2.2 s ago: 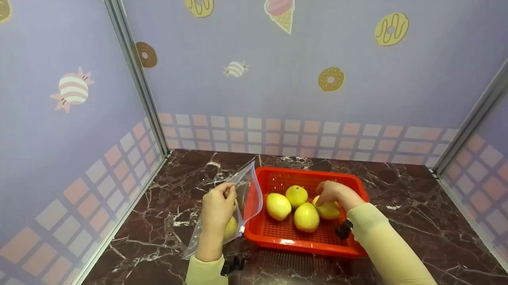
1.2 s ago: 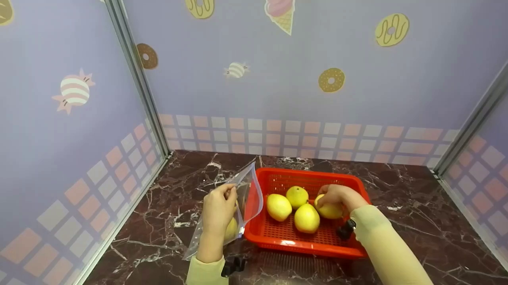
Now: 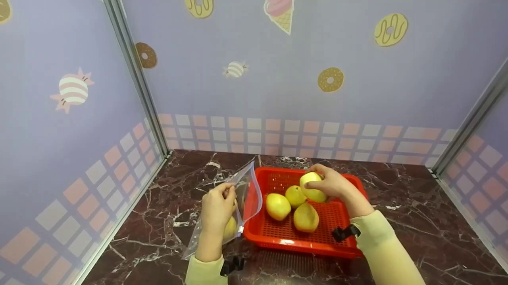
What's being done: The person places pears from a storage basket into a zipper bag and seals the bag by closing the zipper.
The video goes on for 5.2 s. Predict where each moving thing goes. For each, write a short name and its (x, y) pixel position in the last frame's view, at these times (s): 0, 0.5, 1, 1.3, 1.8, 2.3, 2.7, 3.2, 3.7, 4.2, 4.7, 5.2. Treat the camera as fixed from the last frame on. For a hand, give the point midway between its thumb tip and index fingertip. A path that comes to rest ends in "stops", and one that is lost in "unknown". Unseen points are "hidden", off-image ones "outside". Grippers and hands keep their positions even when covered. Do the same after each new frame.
yellow pear: (314, 187) (299, 187) (283, 190) (271, 192) (255, 190) (246, 198) (236, 206) stops
right hand: (302, 177) (290, 176) (275, 178) (262, 180) (247, 178) (235, 187) (235, 188) (236, 188) (238, 189) (243, 187) (257, 182) (270, 180)

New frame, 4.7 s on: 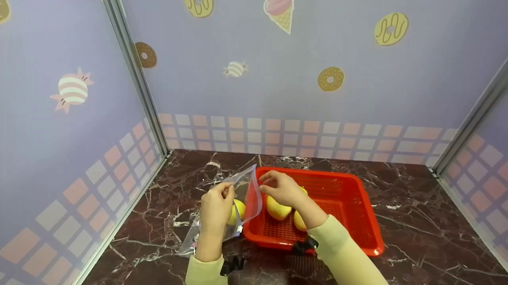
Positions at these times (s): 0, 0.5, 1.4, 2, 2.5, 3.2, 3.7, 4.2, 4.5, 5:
right hand: (257, 181) (270, 180) (287, 181) (294, 181) (291, 183) (288, 188) (288, 189) (289, 188) (289, 185) (289, 181)

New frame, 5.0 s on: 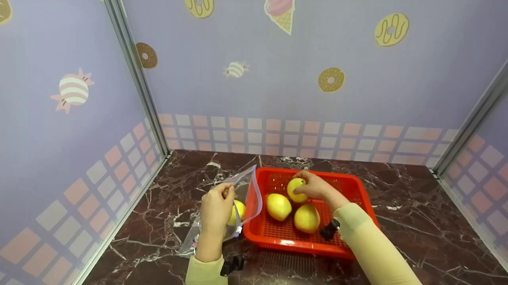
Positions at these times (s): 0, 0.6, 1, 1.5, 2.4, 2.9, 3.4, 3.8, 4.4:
small yellow-green pear: (298, 190) (294, 183) (289, 182) (280, 183) (255, 190) (250, 189) (242, 189) (238, 190) (236, 189)
right hand: (290, 182) (287, 176) (284, 173) (275, 176) (250, 182) (244, 183) (235, 185) (231, 187) (240, 181)

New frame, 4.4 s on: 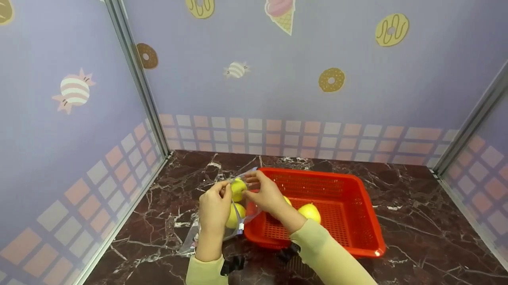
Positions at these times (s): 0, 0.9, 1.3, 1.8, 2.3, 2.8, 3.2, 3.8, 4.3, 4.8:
right hand: (241, 181) (256, 176) (263, 176) (272, 181) (282, 190) (290, 197) (293, 204) (294, 213) stops

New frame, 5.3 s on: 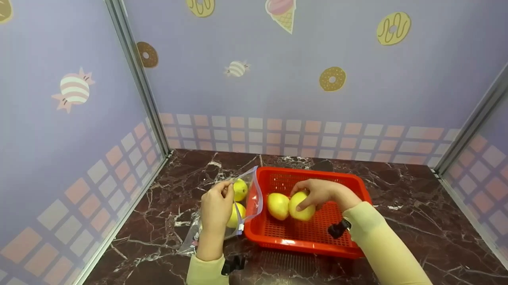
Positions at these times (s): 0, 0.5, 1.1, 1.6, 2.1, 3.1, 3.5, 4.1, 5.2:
yellow pear: (302, 206) (291, 199) (278, 195) (263, 194) (249, 197) (238, 195) stops
right hand: (291, 201) (282, 192) (270, 186) (255, 185) (241, 187) (229, 189) (236, 187) (239, 187) (254, 181)

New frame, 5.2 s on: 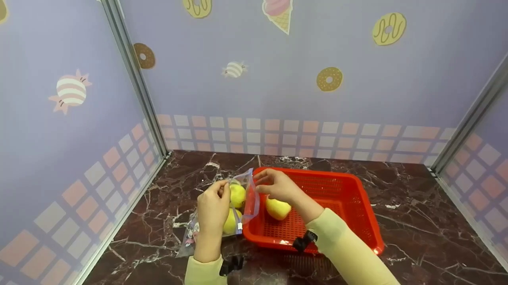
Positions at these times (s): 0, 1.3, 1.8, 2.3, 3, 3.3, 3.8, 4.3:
yellow pear: (278, 208) (278, 208) (278, 206) (278, 206) (278, 205) (278, 205) (278, 200) (277, 193)
right hand: (252, 181) (268, 184) (268, 192) (266, 197) (266, 200) (267, 199) (265, 193) (264, 185)

